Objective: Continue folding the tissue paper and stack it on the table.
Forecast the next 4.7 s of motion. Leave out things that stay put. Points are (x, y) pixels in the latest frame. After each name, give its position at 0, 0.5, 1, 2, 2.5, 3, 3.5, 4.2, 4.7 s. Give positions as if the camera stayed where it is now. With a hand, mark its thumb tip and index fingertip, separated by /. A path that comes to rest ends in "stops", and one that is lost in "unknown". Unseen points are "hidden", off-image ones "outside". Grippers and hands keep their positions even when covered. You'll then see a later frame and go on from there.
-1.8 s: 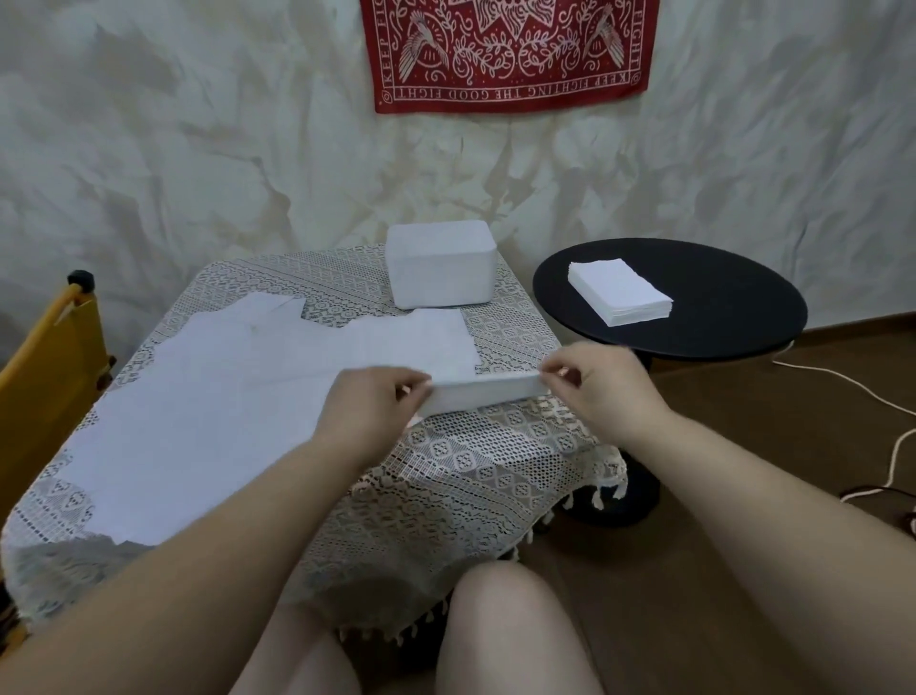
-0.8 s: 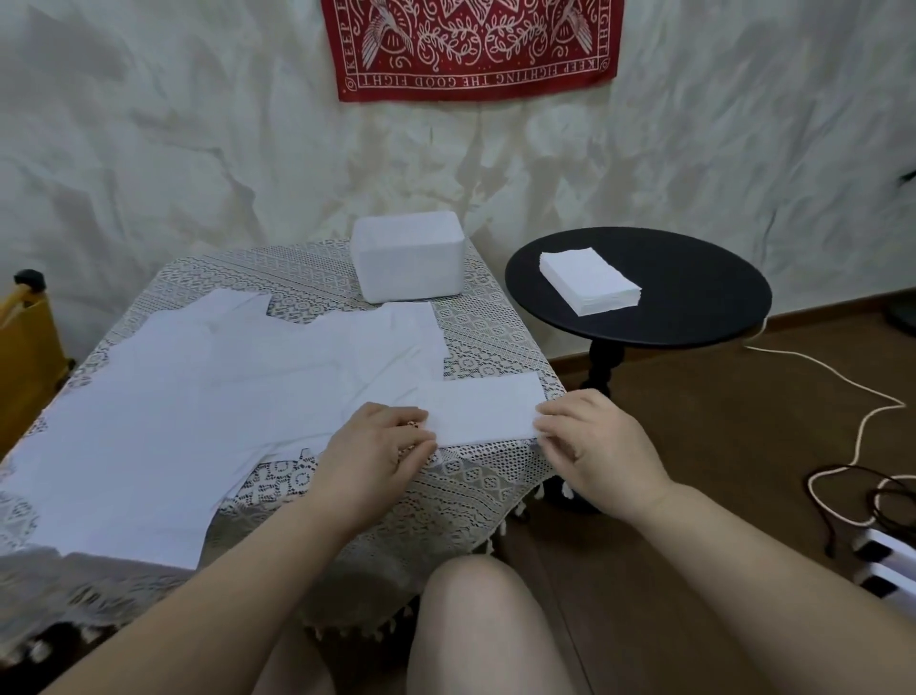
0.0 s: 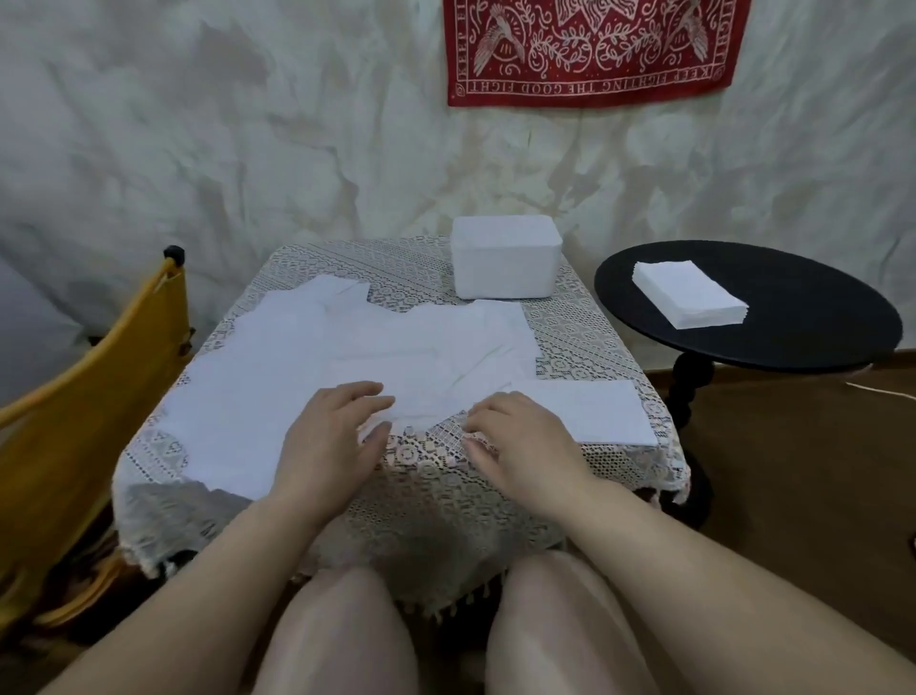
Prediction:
white tissue sheet: (384, 357) (384, 357) (373, 373) (361, 377) (356, 342) (385, 422) (513, 273) (586, 411) (590, 411)
left hand: (383, 422)/(388, 403) (333, 422)/(329, 394) (312, 387)/(315, 395) (303, 385)/(317, 368) (300, 333)/(305, 329) (331, 447)/(335, 439) (441, 291)/(447, 281) (534, 435)/(525, 422) (523, 437)/(524, 426)
right hand: (467, 443)/(467, 434) (399, 413)/(410, 382) (379, 417)/(406, 397) (419, 393)/(407, 363) (414, 316)/(409, 316) (432, 429)/(430, 422) (582, 277)/(574, 270) (644, 453)/(640, 440) (639, 442)/(648, 426)

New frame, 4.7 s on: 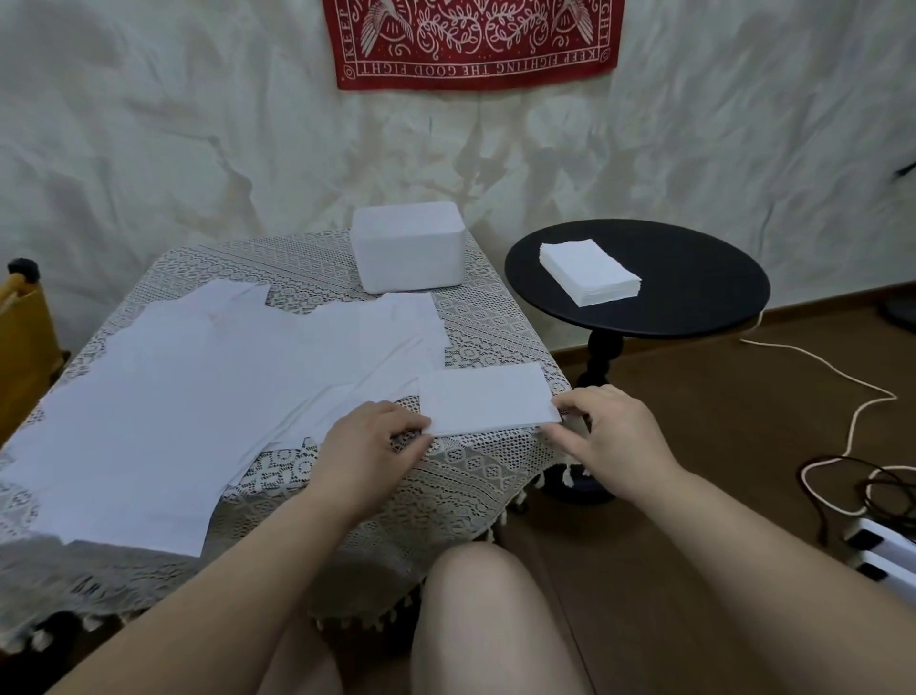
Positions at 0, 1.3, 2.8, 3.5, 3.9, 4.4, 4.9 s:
white tissue sheet: (488, 398) (470, 404) stops
white tissue sheet: hidden (172, 468) (291, 376) (261, 380) (260, 379) (333, 365) (491, 374)
left hand: (428, 433)/(429, 421) (152, 563)/(128, 535) (211, 405)/(189, 328) (176, 371)/(174, 362) (173, 365)/(176, 348) (255, 353)/(254, 354) (428, 395)/(436, 392)
right hand: (541, 423)/(549, 405) (269, 487)/(275, 480) (323, 302)/(317, 306) (313, 342)/(341, 276) (325, 367)/(318, 358) (399, 338)/(396, 342) (560, 390)/(546, 381)

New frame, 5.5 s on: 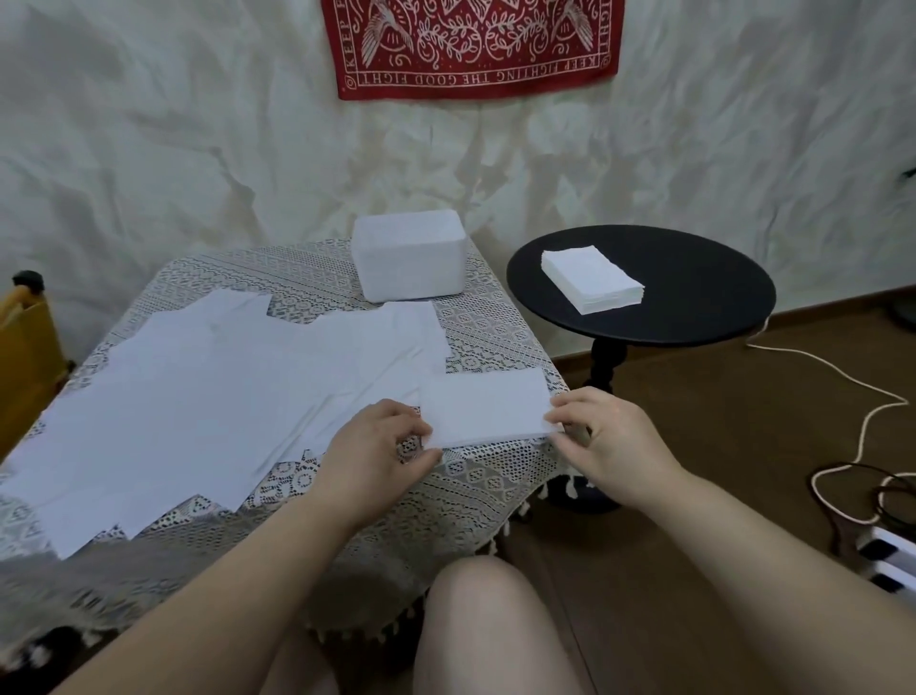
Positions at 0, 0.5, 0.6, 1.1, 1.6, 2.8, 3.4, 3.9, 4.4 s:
white tissue sheet: hidden hidden hidden hidden hidden (258, 416) (252, 441) (251, 433) (257, 442)
left hand: (437, 450)/(431, 431) (436, 447)/(432, 429) (435, 448)/(434, 435) (430, 447)/(431, 449) (429, 449)/(427, 452) (255, 469)/(244, 426) (223, 449)/(224, 450) (193, 457)/(192, 470) (202, 429)/(202, 438)
right hand: (552, 437)/(545, 419) (546, 433)/(551, 413) (545, 434)/(552, 418) (542, 437)/(549, 425) (541, 443)/(546, 439) (276, 441)/(286, 413) (268, 461)/(263, 427) (318, 406)/(323, 432) (296, 406)/(304, 359)

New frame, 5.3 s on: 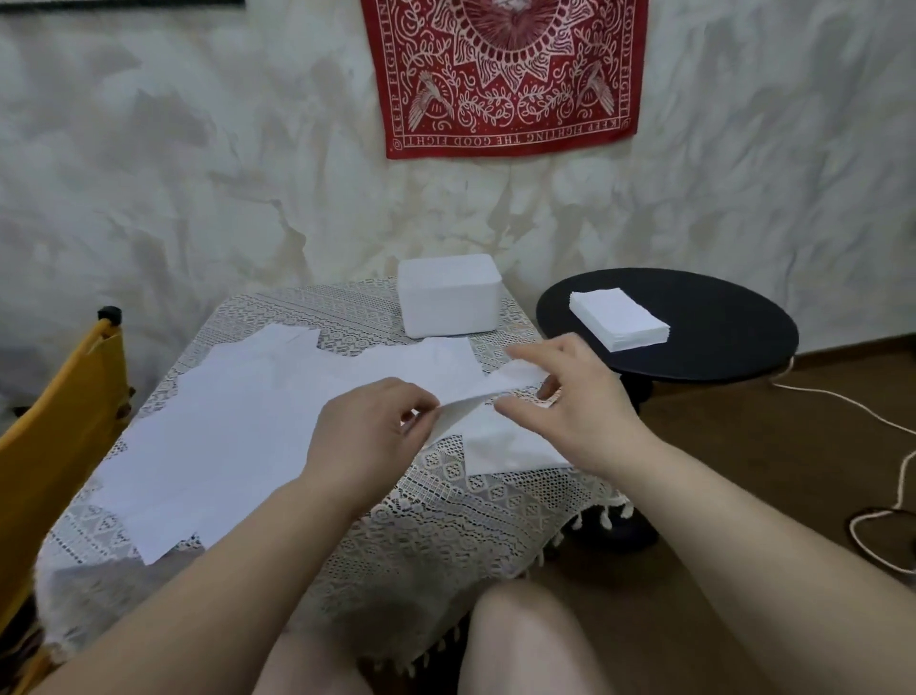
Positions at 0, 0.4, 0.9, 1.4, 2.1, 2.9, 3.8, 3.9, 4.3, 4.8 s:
white tissue sheet: (484, 391) (509, 396) (534, 415) (531, 435) (531, 434) (527, 435) stops
white tissue sheet: hidden hidden hidden hidden hidden hidden (315, 447) (315, 447) (305, 452) (318, 480)
left hand: (436, 410)/(438, 412) (455, 397)/(458, 399) (476, 442)/(482, 433) (490, 474)/(474, 458) (480, 472)/(471, 452) (474, 473)/(475, 474) (336, 519)/(311, 486) (309, 533)/(296, 494) (294, 516)/(298, 509) (262, 548)/(280, 511)
right hand: (497, 398)/(500, 347) (564, 378)/(554, 373) (591, 438)/(584, 429) (588, 471)/(582, 460) (572, 457)/(583, 442) (574, 469)/(587, 466) (401, 458)/(400, 448) (379, 457)/(375, 445) (369, 479)/(375, 460) (367, 518)/(360, 522)

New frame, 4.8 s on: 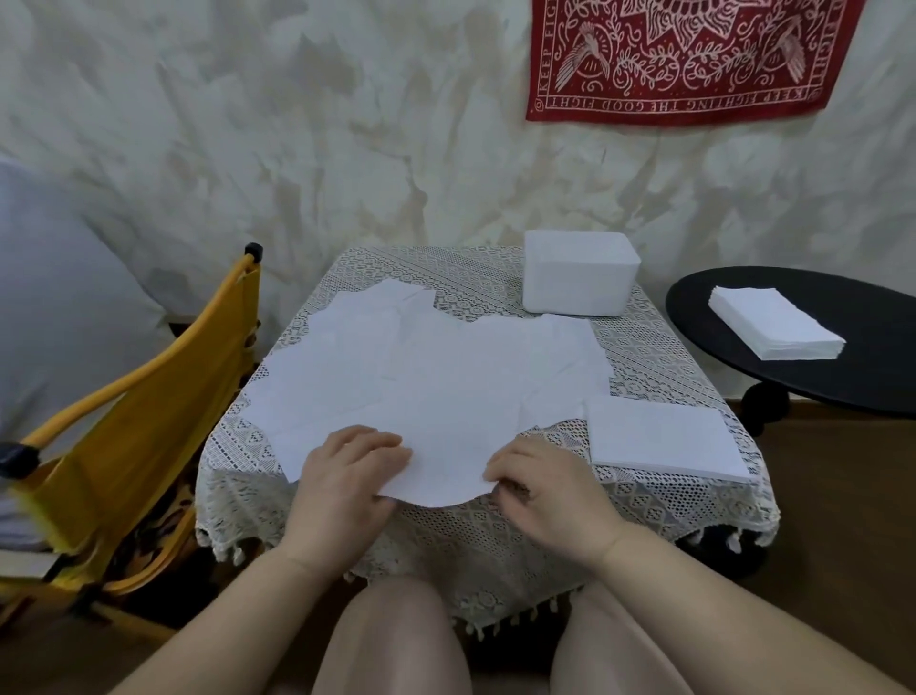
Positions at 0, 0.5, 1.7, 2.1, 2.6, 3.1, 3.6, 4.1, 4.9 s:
white tissue sheet: (447, 437) (455, 432) (612, 331) (683, 428) (680, 432) (683, 434) (682, 434) (687, 433) (672, 436)
left hand: (390, 490)/(404, 459) (397, 425)/(391, 400) (538, 352)/(544, 344) (609, 443)/(615, 438) (608, 456)/(598, 427) (607, 462)/(604, 456) (607, 462)/(609, 453) (605, 465)/(605, 467) (387, 388)/(374, 365)
right hand: (496, 485)/(485, 487) (516, 423)/(526, 399) (680, 344)/(673, 336) (737, 473)/(729, 463) (724, 480)/(741, 470) (719, 483)/(740, 480) (723, 485)/(732, 474) (726, 486)/(725, 482) (500, 410)/(499, 382)

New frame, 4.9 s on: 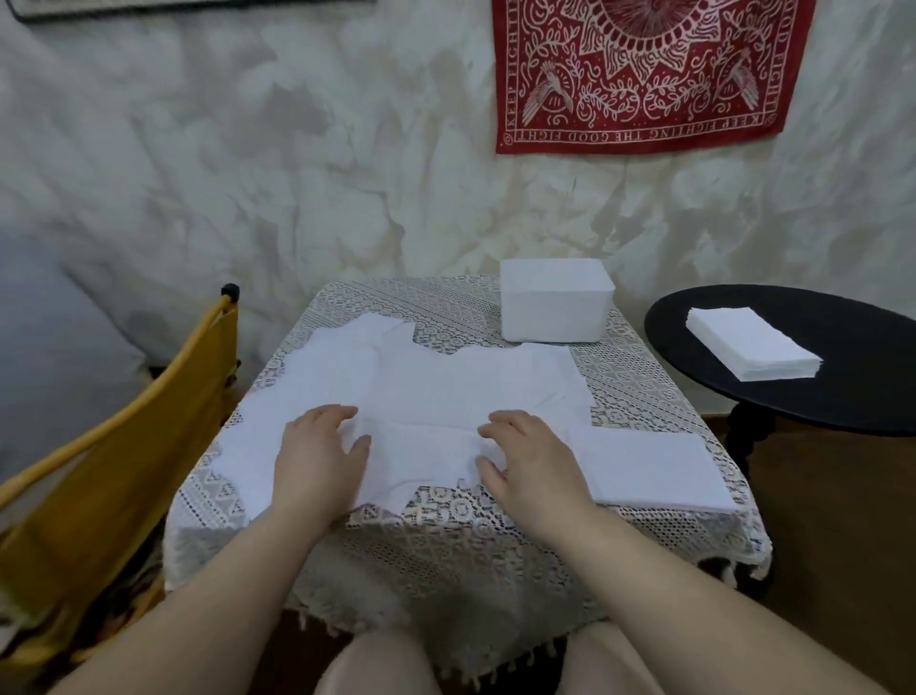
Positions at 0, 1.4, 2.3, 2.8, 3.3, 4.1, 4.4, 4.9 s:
white tissue sheet: (422, 426) (452, 489) (461, 474) (538, 372) (624, 456) (631, 462) stops
left hand: (364, 431)/(351, 407) (388, 529)/(398, 517) (405, 516)/(409, 509) (474, 393)/(482, 387) (571, 477)/(576, 468) (586, 498)/(581, 485) (587, 496)/(583, 482) (583, 502)/(584, 504)
right hand: (479, 450)/(477, 420) (505, 528)/(500, 533) (521, 518)/(523, 518) (627, 386)/(620, 378) (717, 502)/(717, 502) (718, 506)/(722, 489) (719, 506)/(724, 498) (720, 512)/(724, 511)

